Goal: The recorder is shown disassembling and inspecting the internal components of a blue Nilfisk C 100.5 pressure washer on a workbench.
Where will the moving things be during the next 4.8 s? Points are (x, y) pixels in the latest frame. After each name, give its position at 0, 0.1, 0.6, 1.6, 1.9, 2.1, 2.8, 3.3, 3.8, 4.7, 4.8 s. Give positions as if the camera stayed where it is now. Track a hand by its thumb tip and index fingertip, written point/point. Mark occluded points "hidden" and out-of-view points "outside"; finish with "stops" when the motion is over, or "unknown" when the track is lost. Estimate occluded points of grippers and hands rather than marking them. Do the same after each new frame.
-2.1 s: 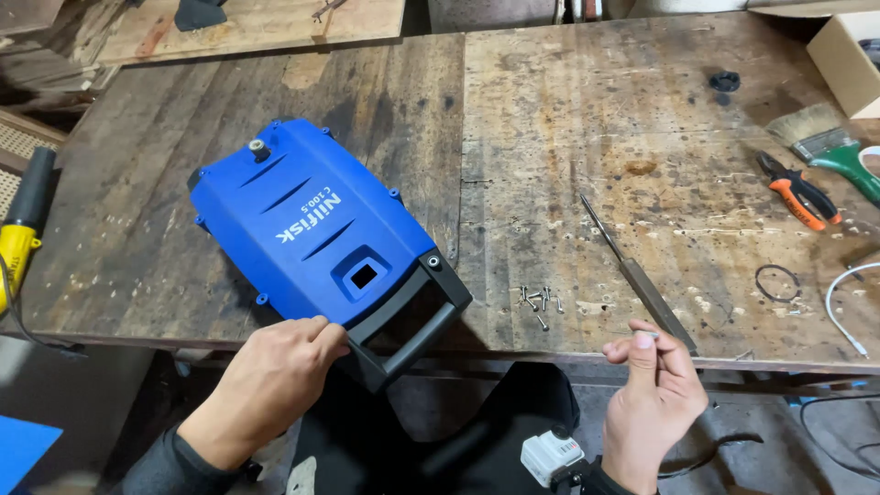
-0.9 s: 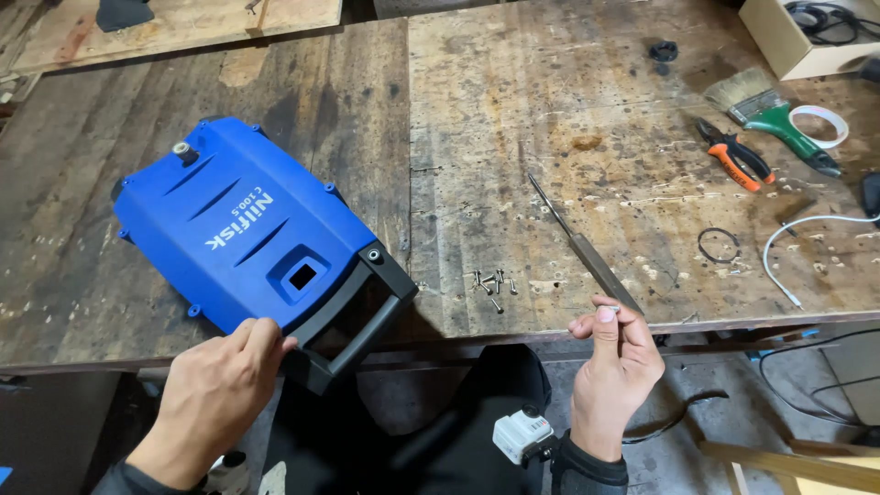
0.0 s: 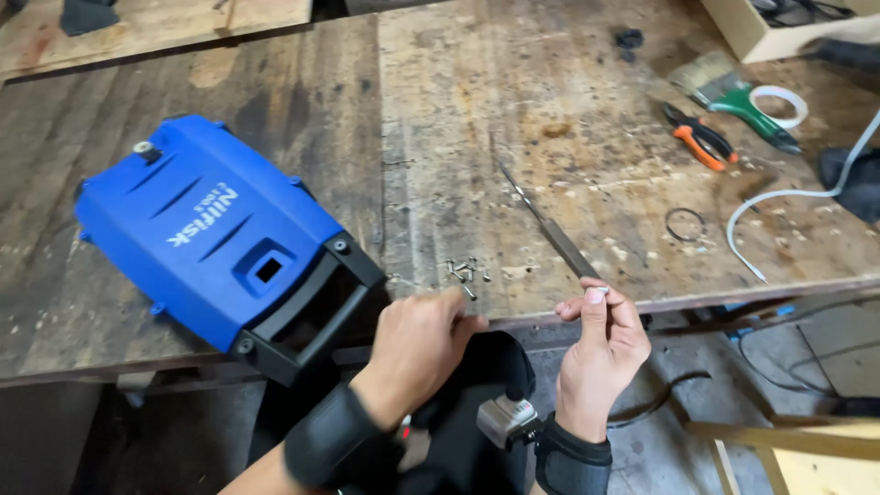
black plastic carry handle: (314, 313) (314, 313) (314, 313) (152, 393) (79, 387) (42, 375) (42, 375) (142, 359) (116, 338) (139, 356) (145, 352)
small metal hex key: (598, 289) (610, 289) (606, 288) (540, 286) (517, 291) (512, 295) (418, 316) (448, 321) (468, 317) stops
silver screw: (395, 296) (402, 293) (455, 275) hidden hidden hidden hidden hidden hidden hidden hidden
left hand: (484, 320)/(454, 321) (482, 310)/(462, 308) (455, 303)/(454, 273) (196, 421)/(206, 378) (130, 419)/(131, 360) (184, 432)/(163, 373) (242, 399)/(228, 370) (235, 391)/(225, 385) (182, 362)/(171, 365) (200, 390)/(195, 376) (208, 392)/(203, 378)
right hand: (596, 288)/(585, 284) (607, 288)/(596, 286) (605, 289)/(594, 282) (542, 286)/(534, 281) (518, 293)/(512, 290) (514, 298)/(509, 293) (418, 317)/(420, 311) (447, 322)/(449, 317) (470, 319)/(468, 312) stops

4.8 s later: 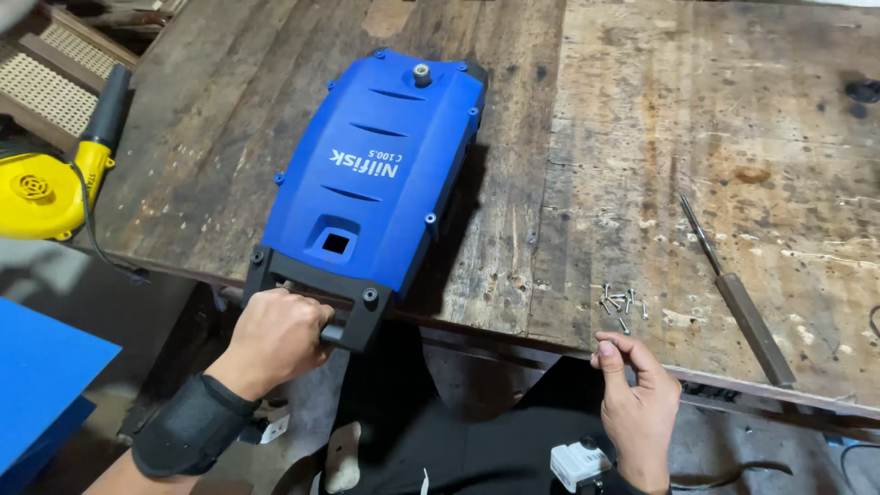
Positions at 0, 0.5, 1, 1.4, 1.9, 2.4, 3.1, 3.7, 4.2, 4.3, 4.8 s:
black plastic carry handle: (311, 302) (323, 301) (281, 280) (307, 293) (326, 303) (320, 300) (289, 286) (333, 308) (348, 304) (336, 302) (274, 266)
left hand: (326, 344)/(324, 330) (337, 343)/(334, 330) (314, 308)/(305, 310) (325, 327)/(318, 323) (336, 342)/(335, 333) (332, 342)/(327, 336) (312, 326)/(310, 320) (343, 353)/(344, 339) (364, 333)/(353, 336) (358, 316)/(344, 326) (327, 285)/(306, 292)
right hand: (604, 343)/(603, 335) (601, 344)/(599, 336) (608, 344)/(606, 337) (601, 345)/(600, 337) (593, 346)/(592, 338) (596, 344)/(595, 337) (595, 344)/(592, 338) (590, 349)/(587, 343) (599, 351)/(597, 347) stops

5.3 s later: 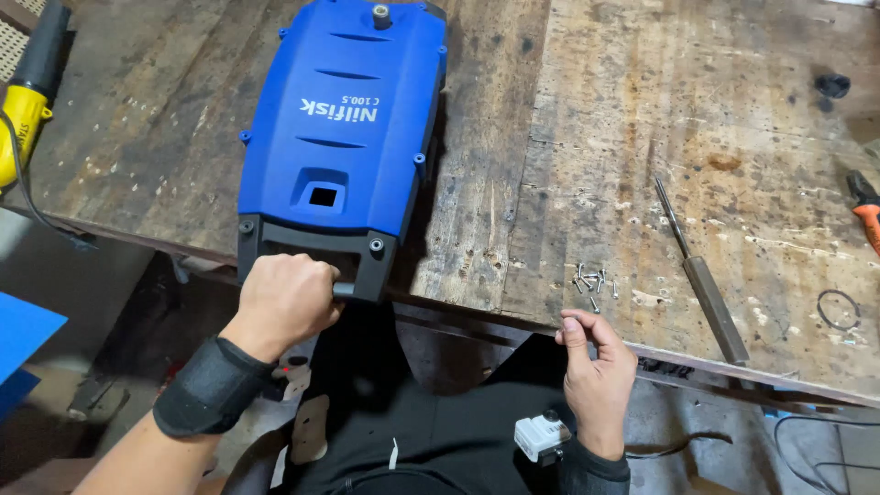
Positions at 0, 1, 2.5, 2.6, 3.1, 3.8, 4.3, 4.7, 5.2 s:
blue Nilfisk pressure washer body: (341, 117) (341, 117) (341, 117) (341, 117) (341, 117) (317, 117) (327, 130) (411, 114) (445, 101)
black plastic carry handle: (311, 264) (239, 249) (228, 257) (205, 245) (259, 256) (340, 272) (362, 303) (420, 278) (444, 251)
small metal hex key: (565, 320) (570, 324) (563, 325) (564, 324) (563, 321) (534, 322) (523, 311) (530, 321) (560, 342)
left hand: (331, 302)/(325, 291) (266, 277)/(267, 273) (248, 313)/(255, 280) (229, 303)/(235, 272) (269, 301)/(274, 288) (373, 308)/(361, 301) (384, 325)/(379, 329) (437, 306)/(432, 311) (473, 291)/(468, 275)
right hand: (568, 320)/(566, 314) (572, 323)/(569, 318) (566, 323)/(563, 318) (566, 323)/(563, 318) (565, 322)/(564, 317) (537, 323)/(539, 317) (523, 312)/(531, 310) (530, 322)/(538, 320) (564, 348)/(570, 338)

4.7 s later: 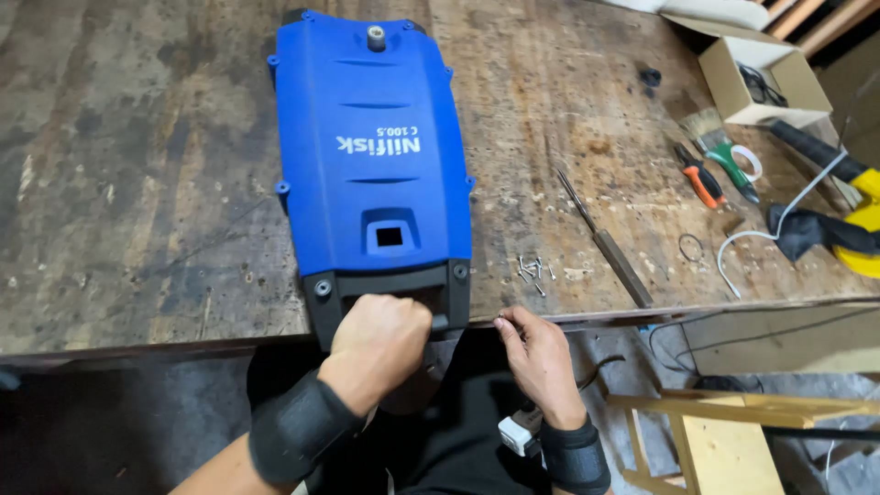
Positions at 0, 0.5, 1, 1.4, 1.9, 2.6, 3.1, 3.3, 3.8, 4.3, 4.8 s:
blue Nilfisk pressure washer body: (377, 147) (397, 128) stops
black plastic carry handle: (389, 305) (411, 274) (416, 276) stops
small metal hex key: (498, 319) (536, 331) (514, 316) (474, 309) (462, 244) (434, 224) (437, 230) (438, 233) (440, 213) (442, 214) (463, 222)
silver screw: hidden hidden hidden hidden hidden (537, 285) (527, 287) (531, 289) (493, 238) (482, 241) (476, 244)
left hand: (415, 328)/(409, 334) (449, 305)/(442, 292) (472, 322)/(462, 293) (474, 319)/(474, 305) (465, 253)/(463, 243) (455, 232)/(454, 219) (456, 235)/(454, 226) (456, 235)/(454, 226) (456, 226)/(452, 216) (459, 225)/(455, 217) (464, 230)/(462, 225)
right hand: (500, 320)/(503, 316) (541, 335)/(542, 325) (519, 324)/(520, 313) (479, 318)/(482, 310) (537, 292)/(544, 273) (523, 291)/(536, 278) (530, 294)/(525, 285) (530, 294)/(527, 286) (492, 248)/(494, 238) (486, 245)/(490, 238) (479, 247)/(481, 239)

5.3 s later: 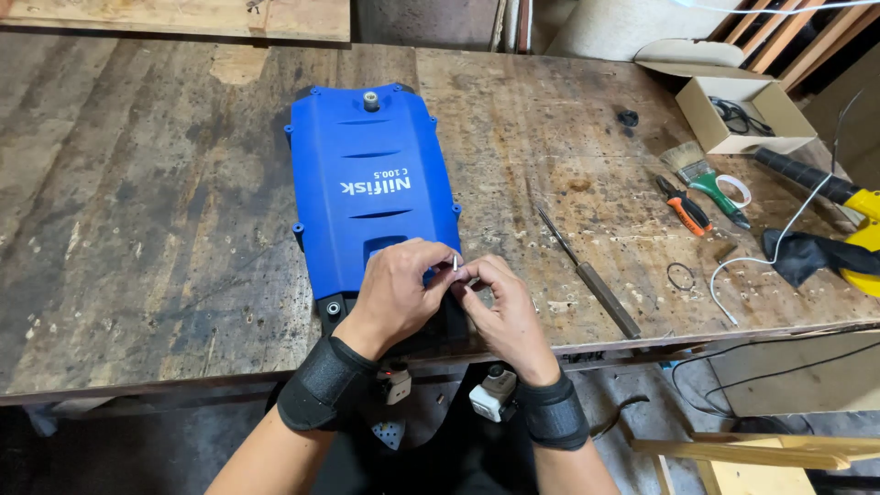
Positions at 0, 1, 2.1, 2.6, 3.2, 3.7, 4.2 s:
small metal hex key: (455, 263) (460, 271) (468, 273) (477, 251) (475, 251) (464, 255) (468, 264)
left hand: (454, 269)/(452, 263) (466, 282)/(456, 273) (464, 288)/(457, 277) stops
right hand: (459, 289)/(461, 280) (463, 277)/(461, 254) (479, 270)/(469, 243) (480, 260)/(475, 235) (479, 256)/(481, 238) (488, 272)/(470, 249) (510, 280)/(467, 260)

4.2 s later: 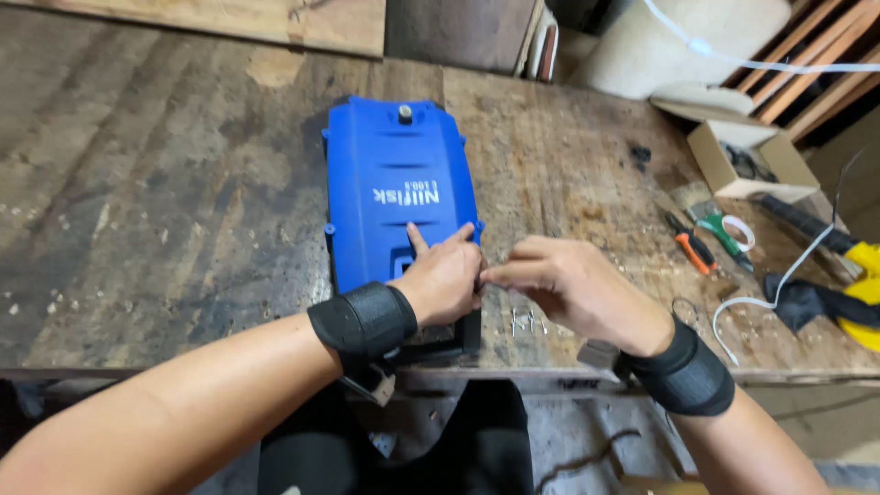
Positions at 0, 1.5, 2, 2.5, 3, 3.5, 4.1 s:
right hand: (525, 298)/(485, 276) (509, 293)/(479, 277) (493, 283)/(505, 270) (510, 308)/(483, 284) (488, 293)/(498, 285) (493, 291)/(483, 269) (491, 277)/(512, 279)

